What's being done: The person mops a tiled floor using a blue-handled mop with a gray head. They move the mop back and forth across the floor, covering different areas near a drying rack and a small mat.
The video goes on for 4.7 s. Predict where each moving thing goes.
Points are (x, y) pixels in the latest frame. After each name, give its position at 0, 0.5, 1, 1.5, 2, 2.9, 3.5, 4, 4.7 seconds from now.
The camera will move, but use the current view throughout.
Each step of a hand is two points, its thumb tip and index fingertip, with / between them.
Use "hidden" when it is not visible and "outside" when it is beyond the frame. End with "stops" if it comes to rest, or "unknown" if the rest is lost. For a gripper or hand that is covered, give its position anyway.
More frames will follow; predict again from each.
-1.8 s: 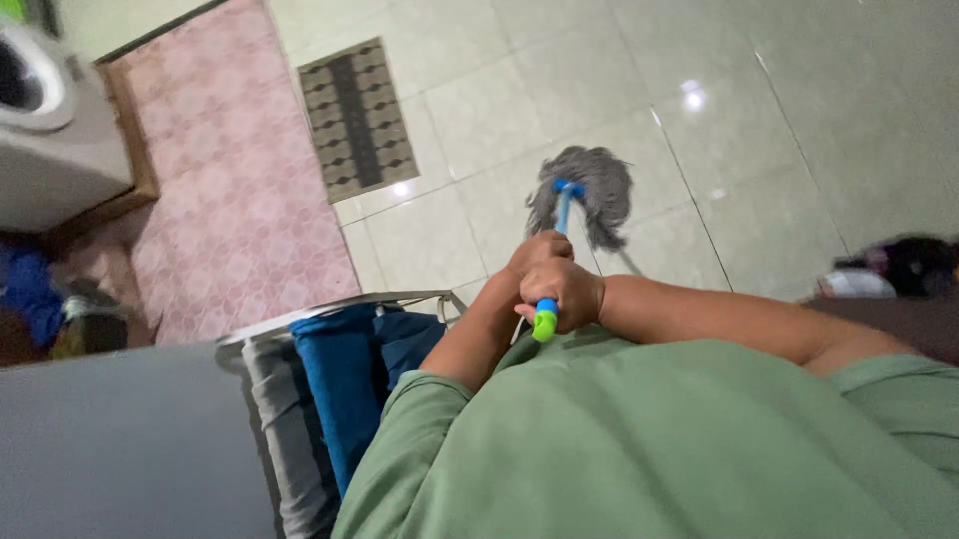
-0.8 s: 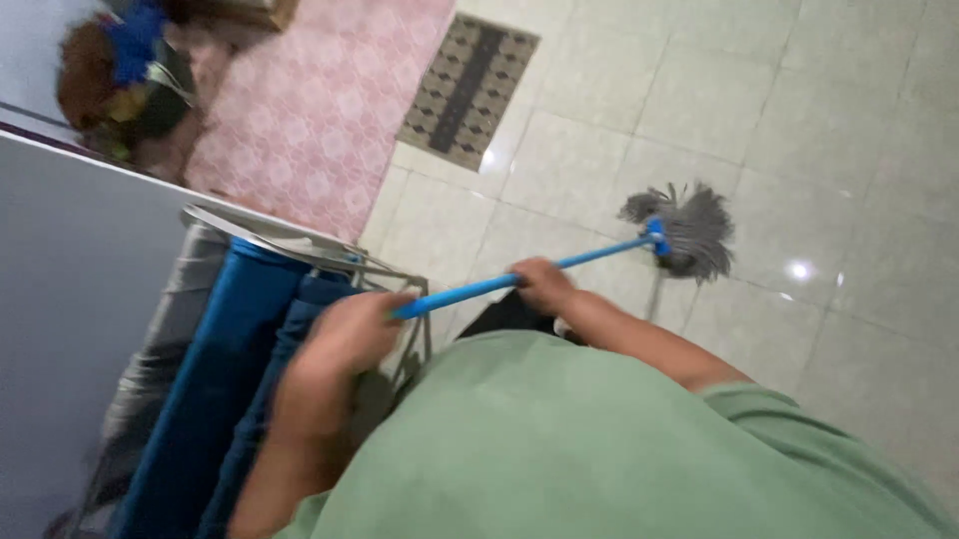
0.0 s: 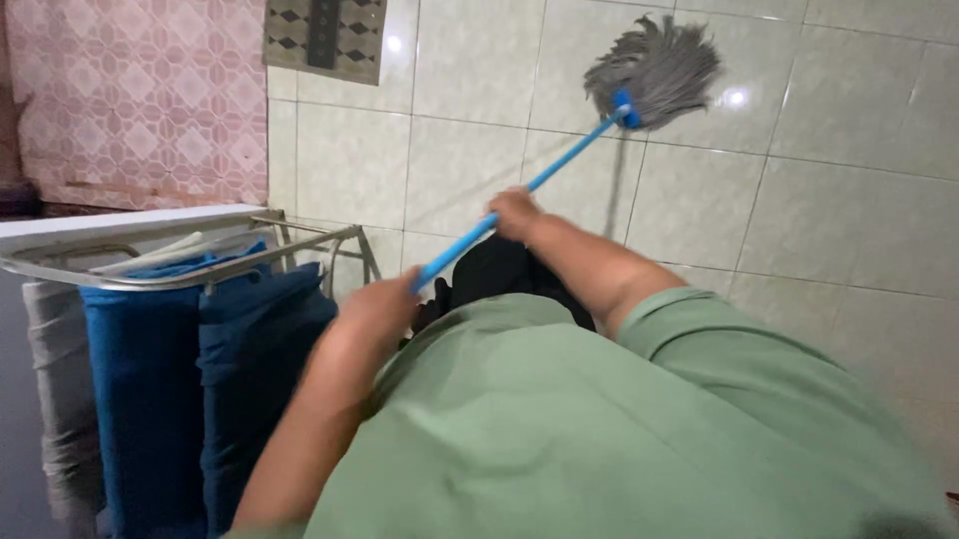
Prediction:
blue-handled mop with gray head: (554, 168) (518, 175) (576, 165) (584, 172) (652, 167) (717, 116) (592, 63) (652, 94) (695, 46)
left hand: (412, 297)/(412, 271) (382, 289)/(379, 292) (425, 258)/(438, 239) (441, 193)/(425, 179) (527, 171)/(538, 164) (613, 124)/(624, 111) (464, 36)/(468, 31) (536, 126)/(550, 114) (611, 84)/(611, 76)
right hand: (491, 219)/(488, 218) (443, 222)/(457, 227) (498, 207)/(503, 207) (504, 196)/(499, 184) (567, 185)/(568, 180) (628, 142)/(641, 124) (496, 99)/(500, 90) (577, 130)/(588, 129) (612, 91)/(606, 99)

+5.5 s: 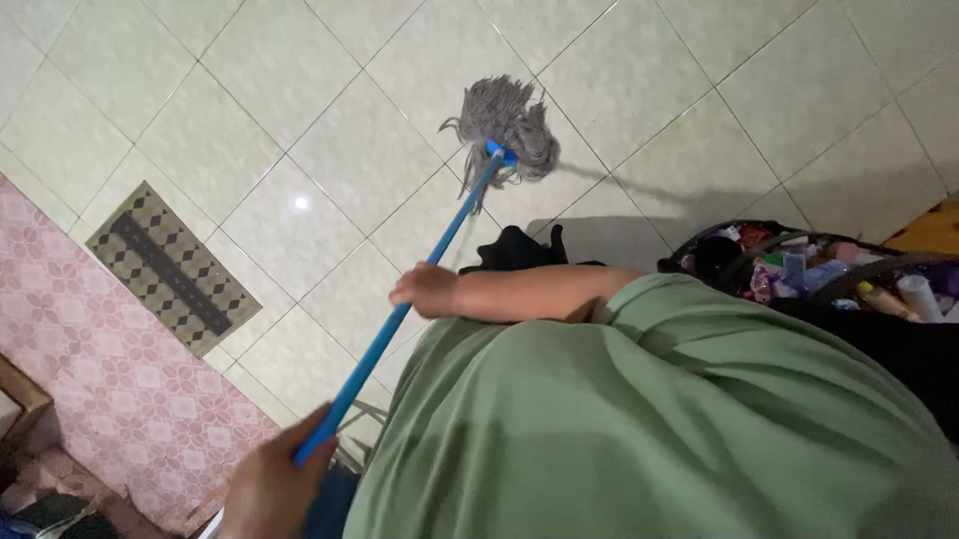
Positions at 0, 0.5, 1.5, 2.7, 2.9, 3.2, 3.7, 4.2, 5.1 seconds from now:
blue-handled mop with gray head: (447, 238) (574, 112) (652, 161) (464, 191) (458, 193) (529, 282) (457, 183) (534, 271) (451, 229)
left hand: (334, 442)/(329, 407) (477, 255)/(479, 229) (529, 276)/(535, 254) (518, 353)/(505, 327) (558, 347)/(536, 321) (673, 459)/(641, 435) (586, 293)/(561, 284) (699, 419)/(656, 399) (581, 351)/(558, 339)
right hand: (411, 293)/(397, 302) (533, 175)/(531, 173) (590, 208)/(591, 204) (490, 225)/(488, 227) (503, 217)/(499, 222) (585, 308)/(586, 310) (504, 205)/(500, 207) (581, 289)/(580, 294) (503, 251)/(497, 251)

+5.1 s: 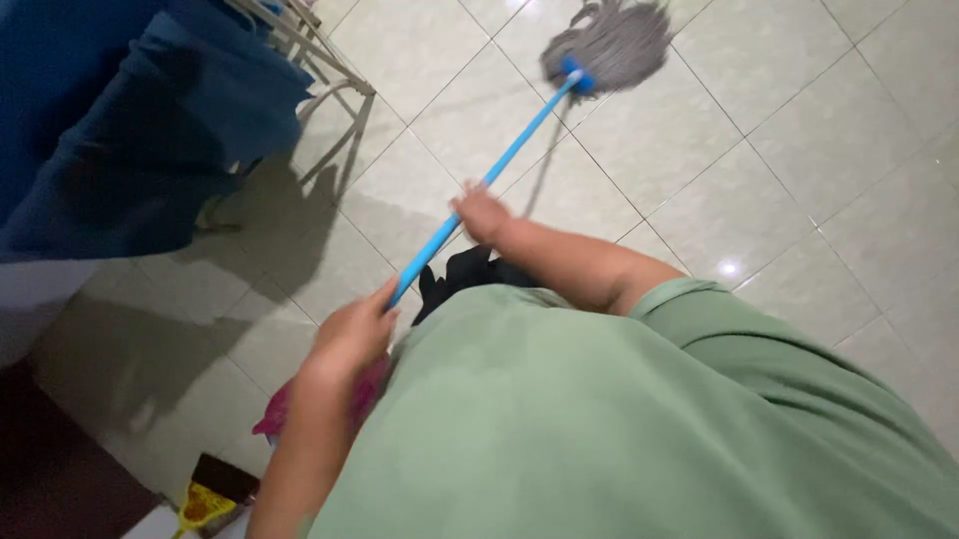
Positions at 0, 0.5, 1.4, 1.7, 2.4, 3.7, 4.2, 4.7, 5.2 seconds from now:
blue-handled mop with gray head: (506, 157) (487, 134) (489, 96) outside (458, 85) (462, 203) (533, 167) (506, 293) (503, 159)
left hand: (396, 316)/(400, 286) (438, 294)/(439, 257) (401, 210)/(409, 185) (511, 101)/(514, 87) (346, 183)/(360, 163) (420, 398)/(412, 374) (553, 300)/(532, 275) (512, 491)/(499, 456) (560, 291)/(524, 269)
right hand: (460, 213)/(458, 205) (466, 196)/(460, 191) (461, 174)/(449, 167) (549, 77)/(546, 72) (429, 161)/(418, 160) (473, 266)/(440, 263) (532, 221)/(517, 207) (516, 358)/(499, 352) (505, 207)/(498, 200)

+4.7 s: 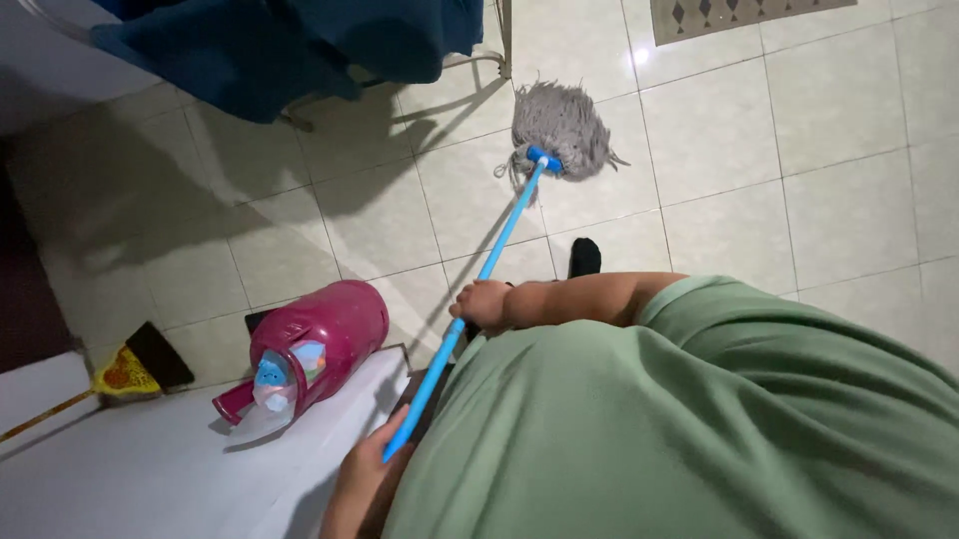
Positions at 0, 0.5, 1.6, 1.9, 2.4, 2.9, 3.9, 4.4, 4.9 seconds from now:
blue-handled mop with gray head: (496, 252) (558, 109) (508, 89) (473, 171) (549, 187) (479, 208) (476, 199) (553, 276) (574, 226)
left hand: (405, 449)/(409, 408) (553, 265)/(526, 229) (486, 255)/(470, 217) (386, 345)/(379, 311) (425, 292)/(433, 266) (347, 340)/(360, 305) (506, 245)/(502, 248) (629, 312)/(623, 312) (591, 275)/(596, 257)
right hand: (476, 326)/(462, 312) (537, 170)/(532, 162) (494, 149)/(487, 150) (436, 228)/(433, 232) (508, 226)/(491, 222) (446, 255)/(438, 252) (505, 275)/(510, 261) (707, 427)/(703, 429) (591, 375)/(604, 386)

